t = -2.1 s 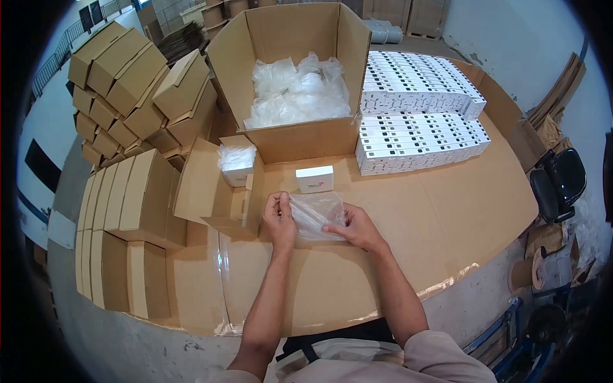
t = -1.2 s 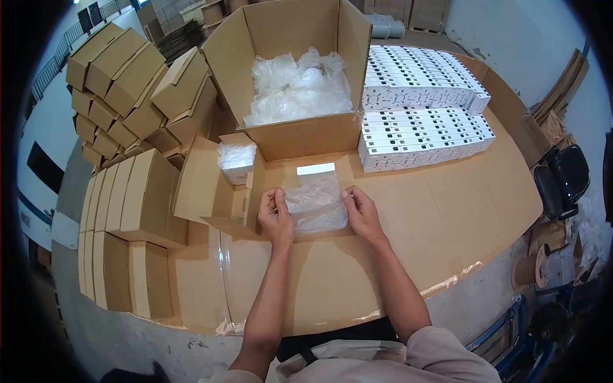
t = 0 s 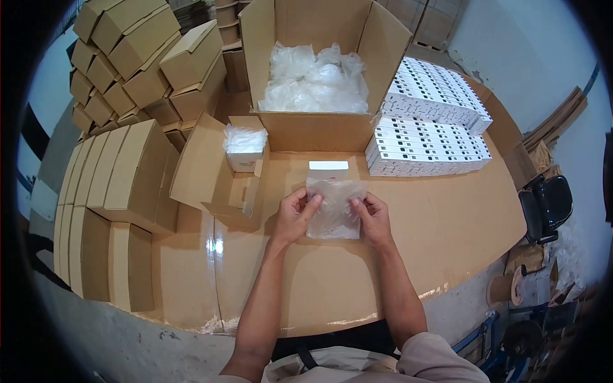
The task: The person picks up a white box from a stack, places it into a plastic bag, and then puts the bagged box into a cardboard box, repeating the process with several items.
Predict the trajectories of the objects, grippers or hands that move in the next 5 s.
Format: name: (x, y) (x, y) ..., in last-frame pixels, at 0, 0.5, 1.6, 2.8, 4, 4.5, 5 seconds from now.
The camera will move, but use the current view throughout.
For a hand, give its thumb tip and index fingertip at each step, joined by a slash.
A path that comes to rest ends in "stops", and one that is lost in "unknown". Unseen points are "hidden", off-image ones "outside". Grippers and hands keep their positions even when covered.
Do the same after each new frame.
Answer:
small white box with red logo: (328, 172) (328, 172) (328, 172) (329, 171) (347, 158) (344, 174) (337, 182)
left hand: (319, 198)/(322, 196) (297, 184)/(306, 191) (333, 214)/(325, 206) (328, 216)/(318, 207) (328, 221)/(318, 208) (328, 216)/(317, 207) (328, 215)/(320, 197)
right hand: (352, 200)/(347, 198) (340, 195)/(339, 195) (349, 210)/(350, 204) (349, 181)/(347, 163) (367, 170)/(371, 166) (365, 174)/(370, 169) (357, 178)/(360, 173)

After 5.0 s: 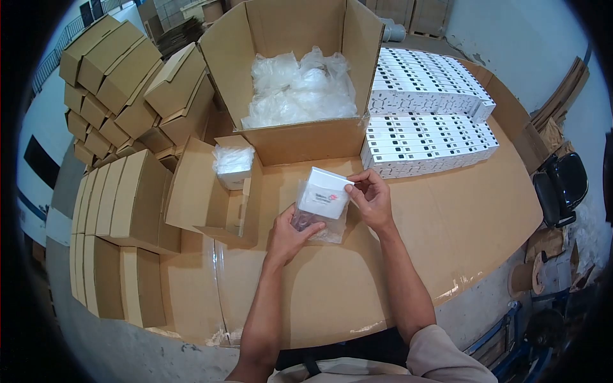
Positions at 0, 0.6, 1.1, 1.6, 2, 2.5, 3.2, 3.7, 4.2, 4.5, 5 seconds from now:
small white box with red logo: (325, 193) (320, 193) (324, 199) (325, 209) (324, 218) stops
left hand: (322, 227)/(313, 208) (309, 204)/(309, 202) (313, 208)/(313, 203) (316, 209)/(317, 203) (312, 208)/(313, 203) (301, 204)/(304, 201) (312, 213)/(308, 212) (302, 204)/(293, 212) (302, 203)/(293, 211) (302, 203)/(293, 211) (301, 203)/(294, 201)
right hand: (346, 187)/(349, 181) (331, 212)/(340, 178) (335, 205)/(339, 180) (341, 203)/(339, 193) (339, 204)/(338, 201) (338, 200)/(346, 171) (330, 213)/(327, 208) (331, 206)/(336, 206) (334, 225)/(325, 213) (330, 220)/(324, 207) (330, 218)/(329, 207)

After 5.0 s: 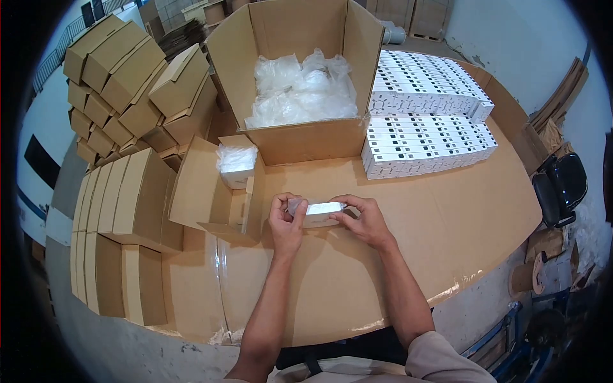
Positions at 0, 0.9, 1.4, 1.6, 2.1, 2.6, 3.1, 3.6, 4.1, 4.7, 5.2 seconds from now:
clear plastic bag: (321, 212) (327, 209) (327, 210) (325, 205) (265, 154) (234, 166) (233, 178) (236, 181) (234, 175) stops
small white box with red logo: (323, 214) (327, 210) (327, 211) (326, 206) (265, 156) (233, 167) (233, 181) stops
left hand: (303, 201)/(296, 199) (318, 214)/(310, 199) (315, 217)/(302, 197) (307, 238)/(286, 215) (299, 306)/(294, 288) (297, 305)/(294, 289) (296, 304)/(294, 290) (303, 298)/(300, 280) (331, 225)/(323, 203) (337, 200)/(333, 183) (350, 193)/(340, 177)
right hand: (332, 216)/(331, 205) (341, 213)/(339, 200) (344, 213)/(340, 204) (342, 207)/(340, 199) (288, 167)/(290, 154) (253, 168)/(248, 159) (245, 176)/(241, 172) (242, 178)/(245, 174) (385, 163)/(383, 144) (493, 120)/(497, 101) (492, 119)/(494, 106)

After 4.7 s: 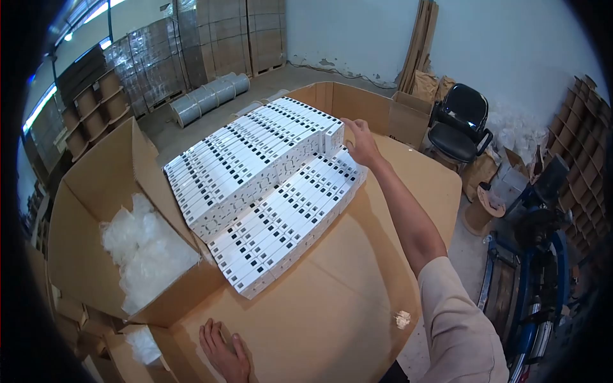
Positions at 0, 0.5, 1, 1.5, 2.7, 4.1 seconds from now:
small white box with red logo: (333, 138) (336, 138) (346, 147) (311, 241) (205, 332) (212, 332)
left hand: (234, 340)/(221, 328) (238, 333)/(221, 322) (235, 340)/(221, 329) (243, 352)/(226, 340) (197, 347)/(189, 336) (210, 349)/(191, 337)
right hand: (348, 143)/(343, 119) (347, 140)/(343, 125) (357, 146)/(355, 136) (323, 235)/(325, 221) (229, 337)/(221, 332) (237, 334)/(229, 323)

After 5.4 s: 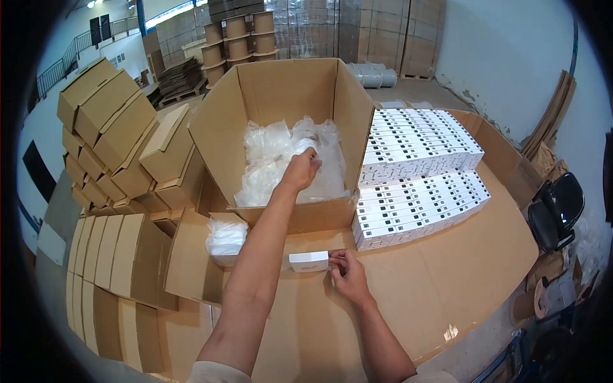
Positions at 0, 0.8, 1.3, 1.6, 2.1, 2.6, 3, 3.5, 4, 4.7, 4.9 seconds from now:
clear plastic bag: (306, 150) (302, 141) (304, 234) (320, 296) (312, 301) (312, 306) (316, 307) (307, 297) (313, 301) (316, 290) (320, 291)
left hand: (322, 164)/(316, 162) (307, 146)/(299, 133) (298, 243)/(284, 204) (320, 309)/(310, 275) (307, 292)/(308, 289) (297, 287)/(293, 288) (303, 289)/(302, 295) (285, 283)/(291, 288) (290, 288)/(294, 292) (310, 293)/(304, 288) (309, 294)/(304, 288)
right hand: (335, 268)/(334, 257) (339, 268)/(340, 251) (344, 280)/(349, 269) (336, 289)/(332, 279) (315, 302)/(316, 293) (320, 300)/(320, 295) (334, 293)/(338, 282) (315, 295)/(318, 281) (330, 285)/(329, 285) (332, 285)/(334, 291) (341, 280)/(339, 290)

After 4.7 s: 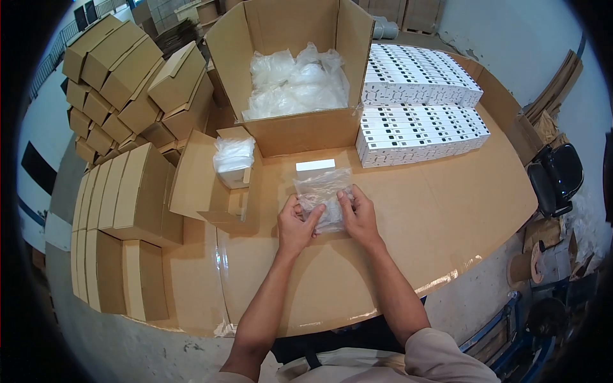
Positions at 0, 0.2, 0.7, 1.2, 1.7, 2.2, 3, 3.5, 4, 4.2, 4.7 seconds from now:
clear plastic bag: (324, 199) (327, 201) (333, 202) (319, 194) (312, 188) (317, 212) (325, 224) (324, 226) (325, 226) (320, 222) (320, 212)
left hand: (317, 202)/(311, 199) (317, 204)/(311, 199) (305, 211)/(321, 193) (305, 203)/(304, 197) (293, 193)/(301, 201) (309, 200)/(312, 202) (319, 209)/(319, 214) (317, 210)/(318, 214) (331, 224)/(320, 211) stops
right hand: (339, 193)/(341, 202) (349, 187)/(346, 200) (355, 186)/(348, 202) (355, 185)/(350, 180) (334, 202)/(337, 205) (328, 206)/(330, 209) (337, 206)/(337, 201) (341, 208)/(340, 204) (329, 207)/(331, 197) (321, 205)/(323, 202) (315, 196)/(320, 196)

